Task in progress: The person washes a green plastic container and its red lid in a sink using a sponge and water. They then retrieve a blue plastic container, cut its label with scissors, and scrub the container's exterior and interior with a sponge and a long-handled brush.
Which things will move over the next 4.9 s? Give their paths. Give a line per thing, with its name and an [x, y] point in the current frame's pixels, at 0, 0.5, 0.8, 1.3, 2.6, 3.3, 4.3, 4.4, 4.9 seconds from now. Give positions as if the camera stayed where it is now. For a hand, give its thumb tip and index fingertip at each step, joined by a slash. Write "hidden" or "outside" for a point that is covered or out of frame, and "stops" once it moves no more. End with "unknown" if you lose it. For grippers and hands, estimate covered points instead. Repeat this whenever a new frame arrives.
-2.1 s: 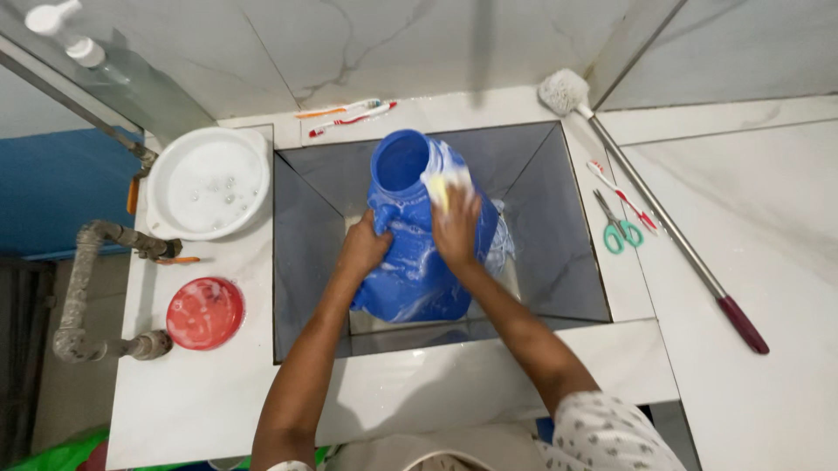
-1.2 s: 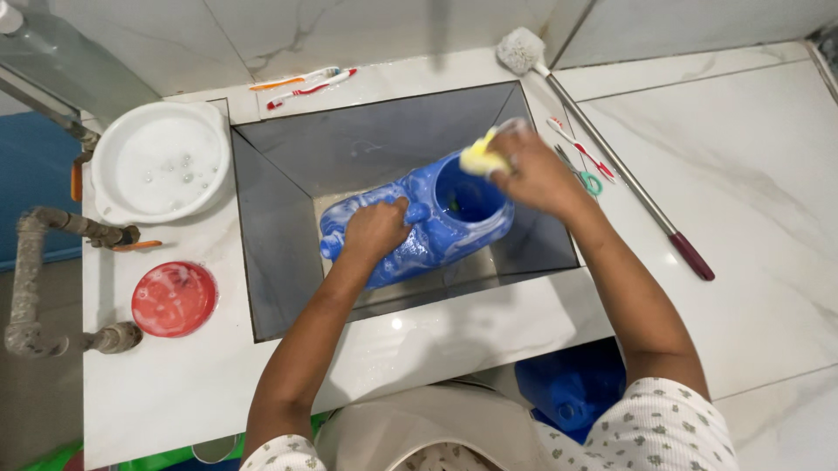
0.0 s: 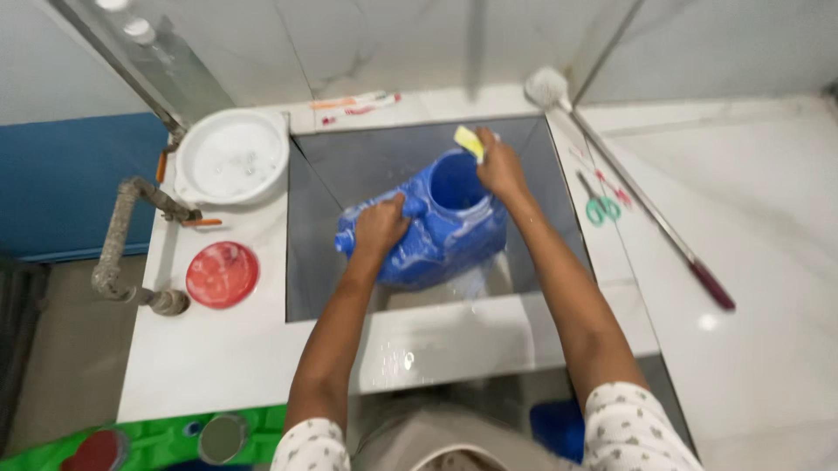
blue plastic water container: [426, 229] [422, 198] [421, 203] [411, 198] [405, 195] [422, 209] [439, 264] [444, 292] [439, 289]
yellow sponge: [469, 141] [464, 112] [463, 119] [427, 106] [405, 96] [466, 139] hidden hidden hidden
left hand: [412, 212]/[402, 196] [190, 146]/[190, 153] [189, 159]/[187, 168] [190, 153]/[185, 164] [183, 154]/[166, 153] [414, 214]/[412, 203] [445, 362]/[447, 356] [440, 369]/[442, 363] [433, 382]/[438, 371]
right hand: [486, 158]/[480, 129] [480, 125]/[471, 102] [476, 130]/[467, 106] [446, 114]/[432, 93] [426, 104]/[413, 88] [476, 154]/[473, 127] [459, 268]/[461, 249] stops

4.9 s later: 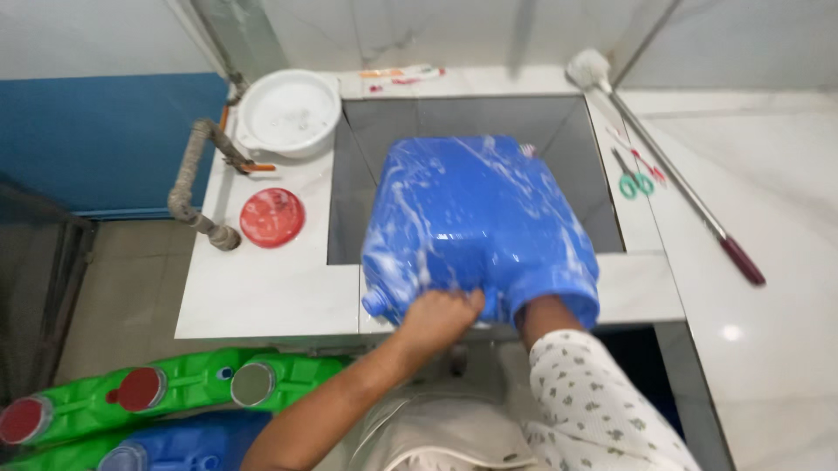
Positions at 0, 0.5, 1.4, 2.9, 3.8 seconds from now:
blue plastic water container: [474, 225] [476, 222] [450, 229] [472, 205] [448, 190]
left hand: [466, 311]/[470, 301] [472, 271]/[471, 266] [453, 265]/[453, 263] [456, 307]/[458, 301] [443, 202]/[446, 195]
right hand: [482, 227]/[482, 212] [477, 228]/[473, 215] [517, 251]/[517, 240] [485, 217]/[493, 203] [486, 190]/[493, 176]

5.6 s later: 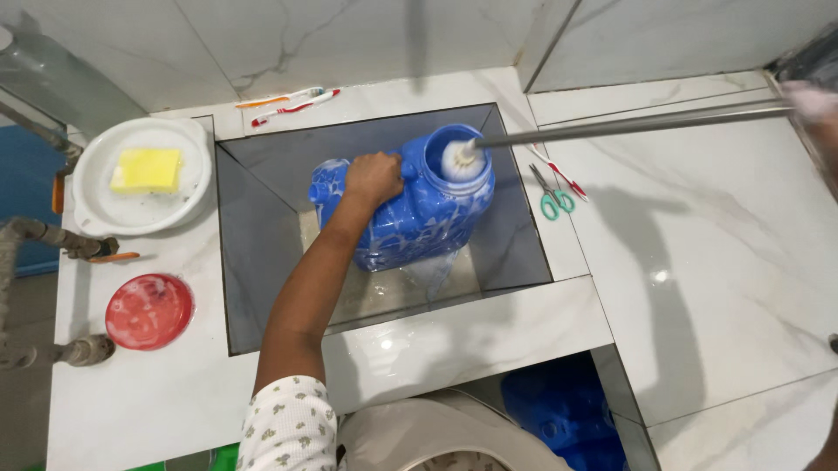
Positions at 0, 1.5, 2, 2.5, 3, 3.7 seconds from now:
blue plastic water container: [409, 203] [374, 231] [368, 233] [369, 227] [372, 211] [392, 212]
long-handled metal brush: [635, 123] [447, 243] [421, 253] [447, 194] [513, 153] [532, 150]
left hand: [396, 176]/[394, 169] [358, 246]/[357, 234] [349, 246]/[344, 236] [344, 222]/[337, 212] [337, 201]/[333, 190] [377, 191]/[372, 188]
right hand: [732, 131]/[743, 108] [445, 239]/[453, 249] [402, 254]/[412, 254] [511, 139]/[508, 149] [681, 90]/[630, 111] [691, 69]/[635, 80]

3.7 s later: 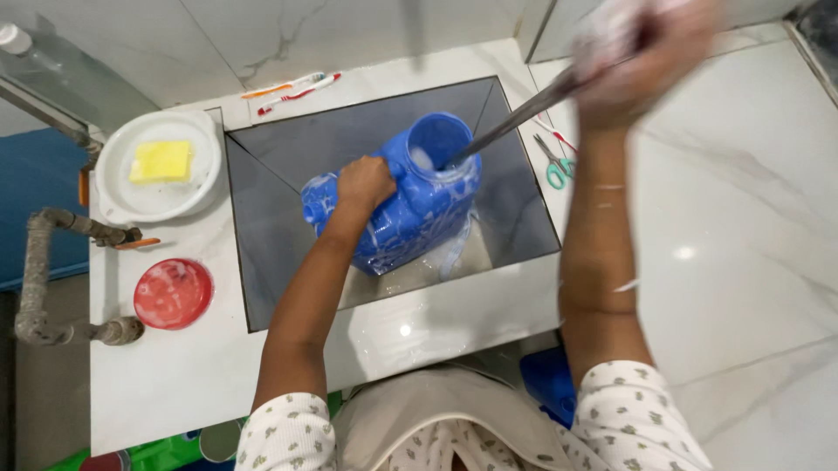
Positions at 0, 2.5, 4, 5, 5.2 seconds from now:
blue plastic water container: [399, 196] [440, 194] [400, 181] [386, 196] [386, 200]
long-handled metal brush: [524, 114] [554, 84] [482, 104] [486, 134] [441, 153]
left hand: [384, 175]/[379, 174] [437, 177]/[437, 174] [379, 168]/[375, 161] [360, 183]/[357, 174] [365, 185]/[363, 176]
right hand: [682, 19]/[627, 37] outside/[586, 1] [560, 14]/[546, 36] [570, 54]/[548, 83] [452, 96]/[451, 112]

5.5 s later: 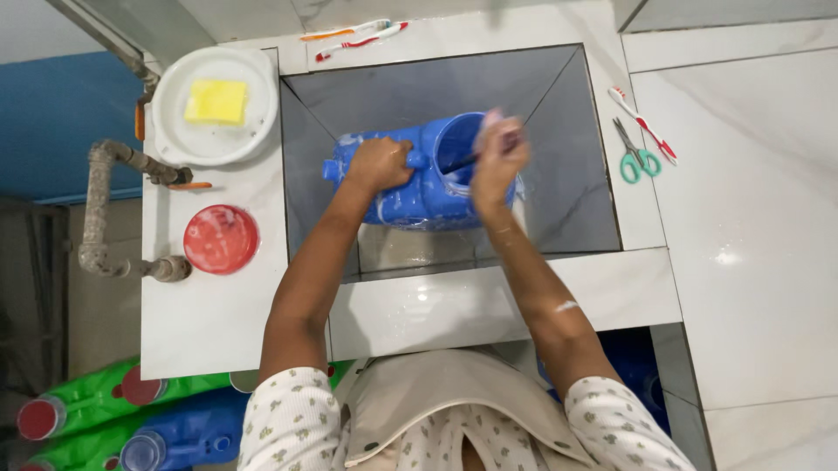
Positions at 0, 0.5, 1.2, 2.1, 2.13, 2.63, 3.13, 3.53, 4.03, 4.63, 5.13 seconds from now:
blue plastic water container: [422, 177] [403, 168] [412, 162] [437, 140] [437, 140] [455, 148] [475, 164] [462, 162] [418, 190] [280, 185] [242, 170]
long-handled metal brush: [471, 157] [435, 163] [445, 152] [445, 188] [445, 192] [507, 158] [686, 150] outside [584, 215] stops
teal-handled scissors: [635, 154] [635, 154] [635, 154] [635, 154] [635, 154] [635, 154] [635, 154] [635, 154] [635, 154] [629, 159] [566, 152]
left hand: [407, 165]/[405, 156] [363, 157]/[374, 136] [376, 157]/[393, 144] [436, 136]/[442, 137] [439, 136]/[443, 137] [463, 124]/[467, 117] [490, 121]/[488, 120] [466, 122]/[465, 120] [387, 178]/[376, 170] [142, 176]/[133, 191] [71, 175]/[72, 160]
right hand: [495, 108]/[494, 134] [434, 140]/[438, 148] [452, 128]/[457, 148] [441, 227]/[441, 226] [443, 225]/[442, 225] [549, 119]/[548, 141] unknown

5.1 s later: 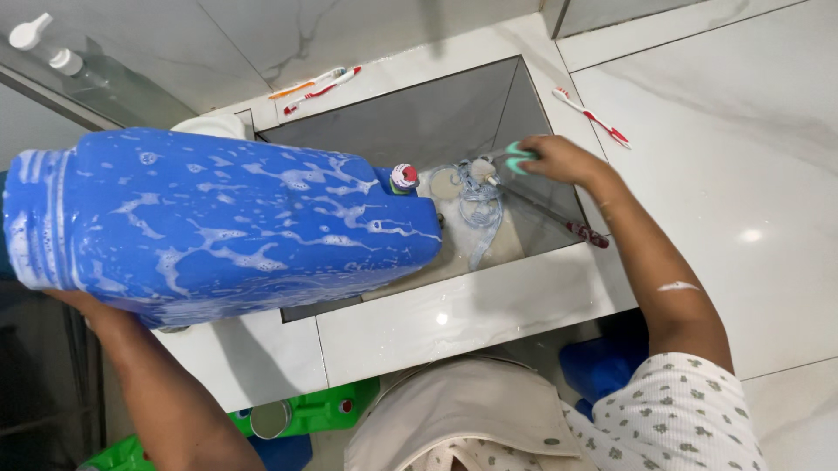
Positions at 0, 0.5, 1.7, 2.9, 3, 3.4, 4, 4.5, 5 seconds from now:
blue plastic water container: [223, 222] [229, 226] [246, 239] [259, 228] [255, 237] [266, 234] [278, 249] [285, 251] [286, 257]
teal-handled scissors: [511, 157] [453, 159] [445, 170] [459, 184] [452, 187] [443, 192] [414, 180] [411, 145] [514, 146]
printed plastic seal label: [403, 179] [403, 179] [403, 179] [403, 179] [403, 179] [403, 179] [395, 194] [424, 191] hidden
left hand: [69, 248]/[70, 235] [68, 249]/[67, 240] [110, 233]/[118, 237] [112, 230]/[115, 245] [113, 234]/[116, 250] [116, 244]/[117, 264] [134, 253]/[128, 280] [161, 258]/[144, 280] [159, 266]/[141, 285]
right hand: [524, 169]/[521, 150] [479, 169]/[466, 145] [474, 164]/[460, 153] [482, 201]/[489, 175] [477, 202]/[485, 177] [464, 209]/[473, 194] [427, 197]/[428, 178] [423, 167]/[423, 164] [519, 154]/[531, 156]

